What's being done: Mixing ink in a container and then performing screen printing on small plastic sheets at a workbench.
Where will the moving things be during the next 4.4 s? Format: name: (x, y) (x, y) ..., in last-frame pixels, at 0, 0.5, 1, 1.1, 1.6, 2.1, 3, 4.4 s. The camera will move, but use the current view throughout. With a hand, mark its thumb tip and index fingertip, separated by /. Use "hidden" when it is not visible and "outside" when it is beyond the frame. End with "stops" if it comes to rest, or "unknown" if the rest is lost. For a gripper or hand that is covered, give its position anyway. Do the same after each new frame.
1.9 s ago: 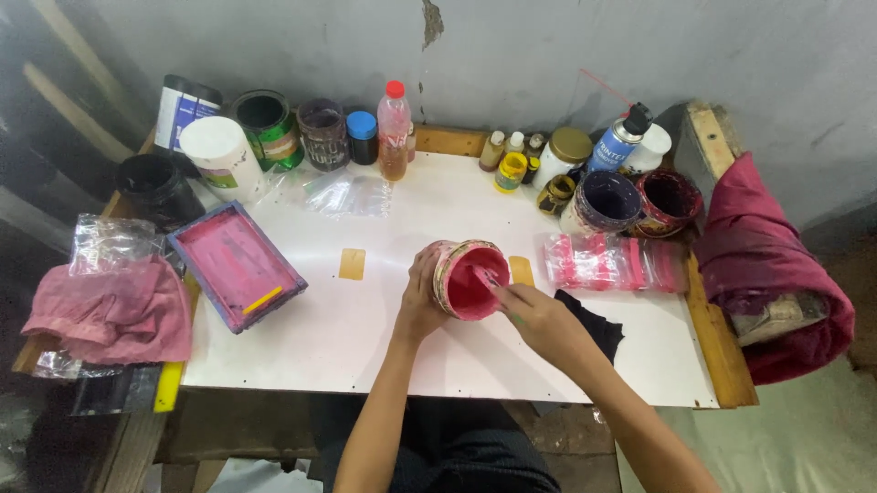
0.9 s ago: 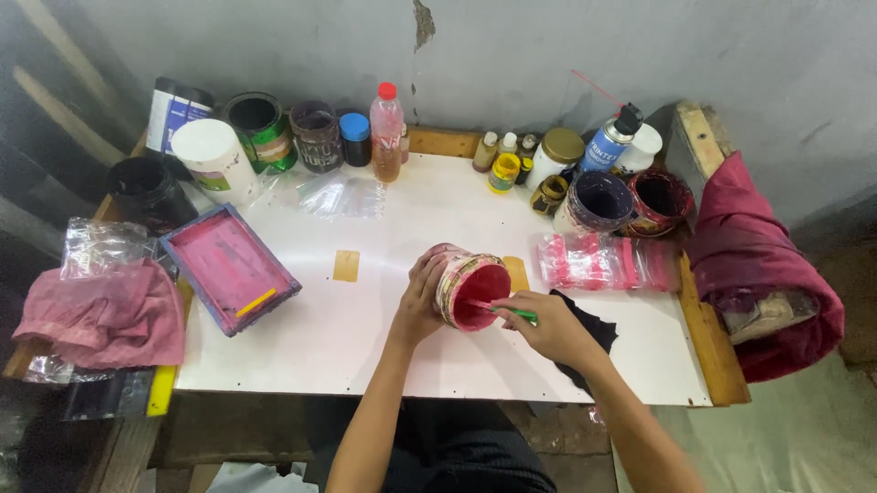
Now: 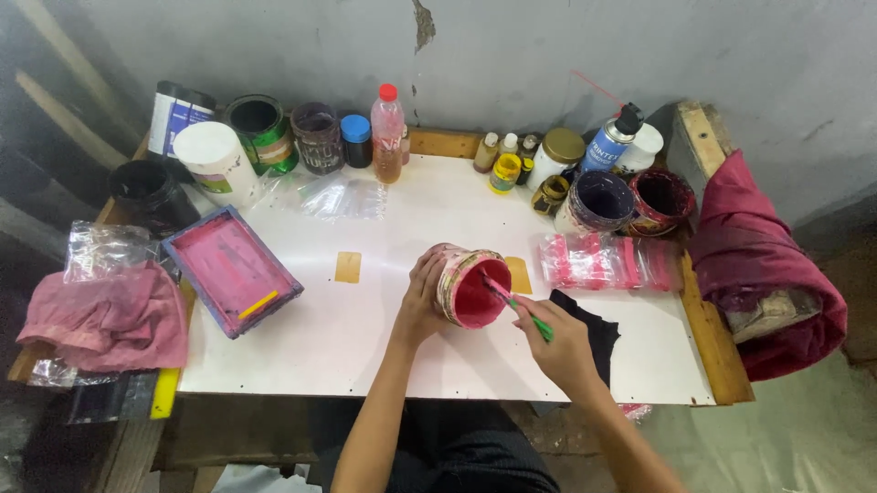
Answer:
green-handled spatula: (521, 308) (500, 320) (518, 296) (522, 294) (513, 293) (514, 291) (502, 325) (501, 319)
right hand: (515, 311)/(510, 300) (491, 322)/(485, 310) (519, 304)/(508, 291) (523, 305)/(515, 292) (523, 313)/(515, 300) (523, 314)/(515, 300) (514, 325)/(504, 318) (508, 321)/(499, 314)

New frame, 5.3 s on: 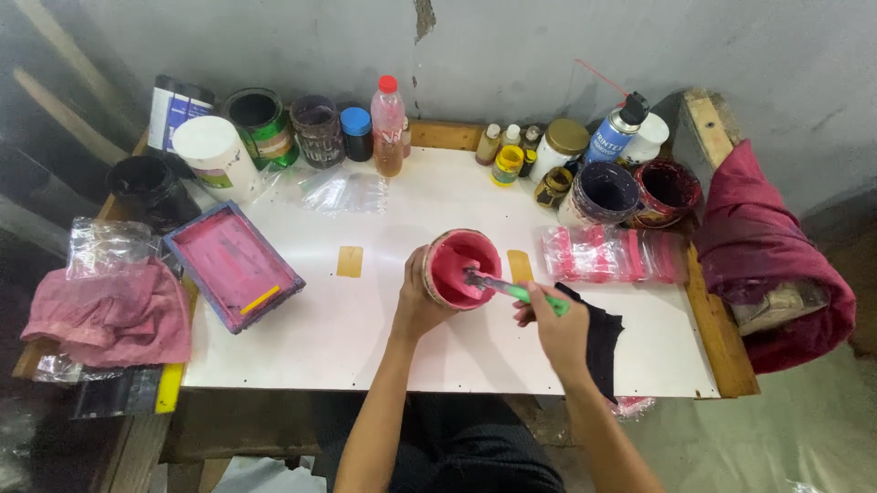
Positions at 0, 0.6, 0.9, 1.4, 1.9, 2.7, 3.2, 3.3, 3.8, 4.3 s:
green-handled spatula: (510, 289) (489, 233) (467, 241) (503, 238) (467, 270) (498, 255) (509, 252) (509, 260) (504, 284) (513, 264)
left hand: (476, 294)/(439, 250) (482, 318)/(450, 252) (480, 326)/(448, 254) (481, 320)/(450, 253) (476, 317)/(438, 254) (479, 297)/(440, 247) (481, 308)/(448, 247) (480, 300)/(445, 247) (476, 288)/(435, 249) (473, 287)/(447, 253)
right hand: (530, 288)/(523, 287) (486, 208)/(487, 232) (456, 232)/(455, 241) (496, 227)/(498, 241) (454, 278)/(448, 280) (503, 263)/(494, 250) (526, 255)/(512, 250) (529, 263)/(515, 256) (519, 296)/(528, 274) (557, 277)/(538, 264)

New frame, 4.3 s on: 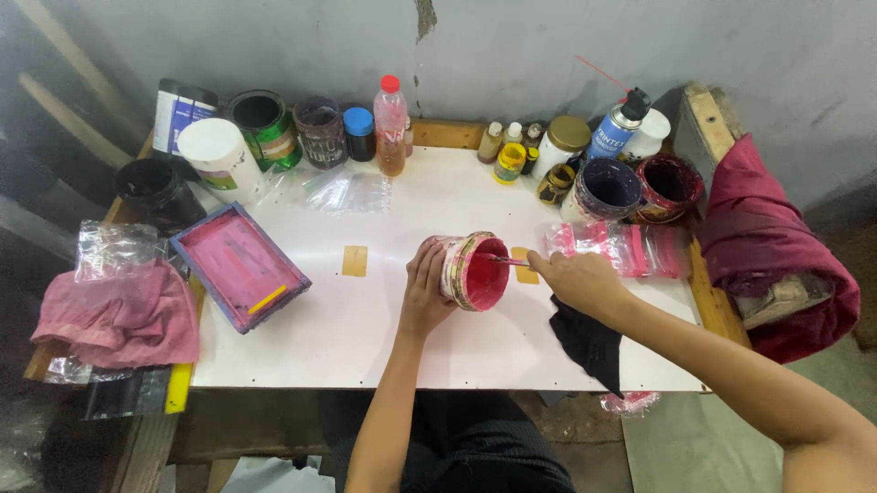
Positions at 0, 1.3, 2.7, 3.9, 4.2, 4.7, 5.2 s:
green-handled spatula: (513, 262) (511, 290) (481, 295) (490, 289) (503, 285) (498, 292) (499, 318)
left hand: (474, 285)/(447, 252) (459, 273)/(437, 247) (469, 280)/(436, 247) (477, 290)/(448, 252) (479, 299)/(437, 247) (475, 293)/(452, 254) (470, 287)/(446, 252)
right hand: (556, 274)/(538, 261) (545, 306)/(534, 302) (518, 317)/(504, 305) (499, 305)/(510, 295) (523, 295)/(534, 291) (533, 316)/(518, 300) (507, 326)/(501, 323)

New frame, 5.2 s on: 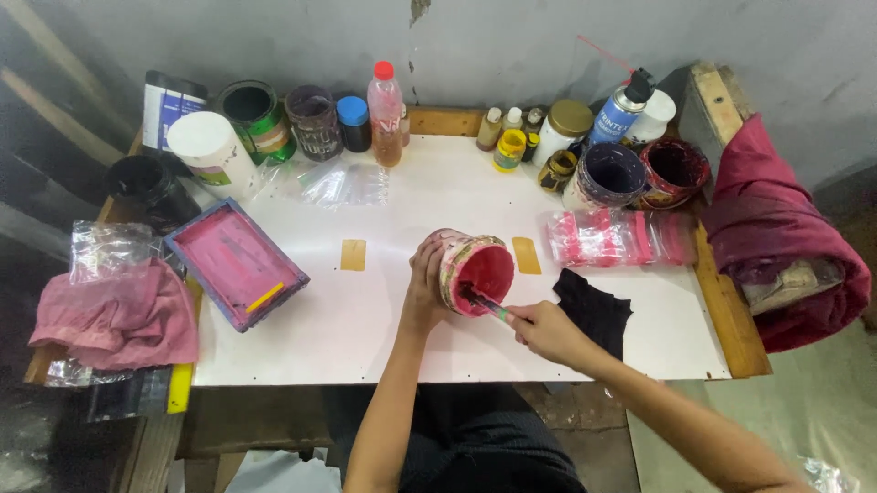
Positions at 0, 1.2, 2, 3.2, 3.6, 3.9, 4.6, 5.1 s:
pink ink tub: (471, 274) (458, 265) (467, 268) (456, 261) (457, 262) (456, 261) (442, 203) (439, 148)
green-handled spatula: (499, 312) (482, 272) (475, 291) (491, 271) (493, 270) (502, 261) (477, 138) (477, 138)
black cloth: (596, 311) (596, 311) (596, 311) (596, 311) (596, 311) (596, 311) (588, 312) (518, 245)
left hand: (469, 281)/(444, 247) (476, 295)/(430, 245) (464, 280)/(436, 245) (466, 278)/(423, 241) (465, 276)/(425, 241) (467, 277)/(425, 240) (470, 233)/(414, 189) (409, 203)/(407, 196)
right hand: (508, 320)/(501, 317) (514, 290)/(505, 291) (500, 304)/(491, 303) (504, 275)/(503, 277) (514, 275)/(511, 275) (518, 263)/(518, 266) (558, 304)/(567, 290) (479, 254)/(478, 233)

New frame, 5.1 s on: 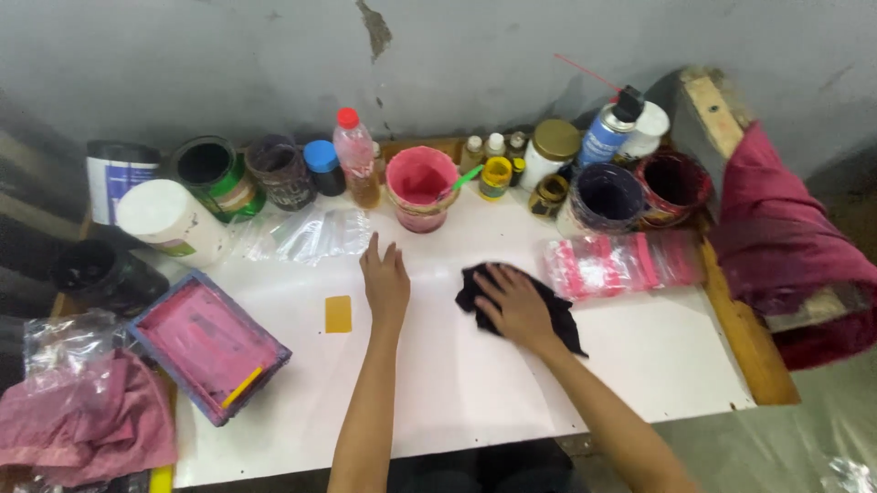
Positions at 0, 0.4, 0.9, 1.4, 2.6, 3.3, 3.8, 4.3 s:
black cloth: (521, 307) (456, 284) (495, 343) (473, 359) (465, 352) (439, 350) (549, 356) (612, 351)
left hand: (397, 253)/(394, 245) (369, 287)/(383, 301) (410, 303)/(405, 297) (420, 332)/(406, 324) (359, 359)/(365, 341) (358, 363)/(381, 346) (368, 353)/(388, 342) (380, 348)/(389, 345)
right hand: (478, 301)/(475, 276) (408, 271)/(421, 247) (463, 328)/(459, 306) (422, 353)/(409, 327) (436, 346)/(428, 322) (395, 354)/(387, 327) (516, 349)/(517, 319) (600, 330)/(590, 318)

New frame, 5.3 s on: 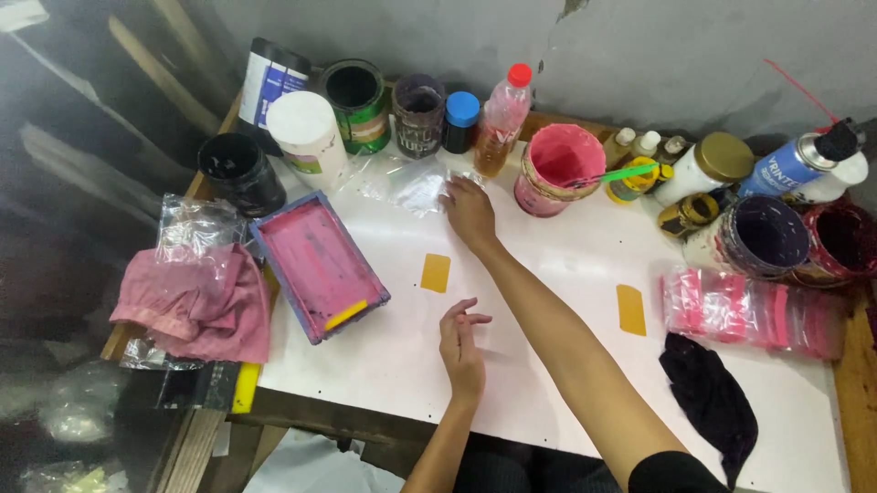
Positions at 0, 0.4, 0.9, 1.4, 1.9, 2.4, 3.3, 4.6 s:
clear plastic sheet: (436, 189) (439, 185) (436, 194) (484, 240) (482, 245) (541, 258) (527, 250) (555, 246)
pile of clear plastic sheets: (397, 181) (397, 181) (397, 181) (397, 181) (397, 181) (418, 182) (434, 181) (434, 181)
left hand: (457, 318)/(477, 308) (459, 318)/(486, 319) (431, 259)/(439, 237) (462, 233)/(456, 233) (433, 236)/(440, 239) (418, 167)/(414, 160) (463, 208)/(439, 228) (482, 242)/(489, 233)
right hand: (442, 195)/(447, 184) (453, 171)/(452, 170) (465, 204)/(470, 199) (509, 243)/(529, 230) (534, 245)/(539, 246) (596, 274)/(608, 262) (592, 274)/(590, 257) (617, 265)/(634, 247)

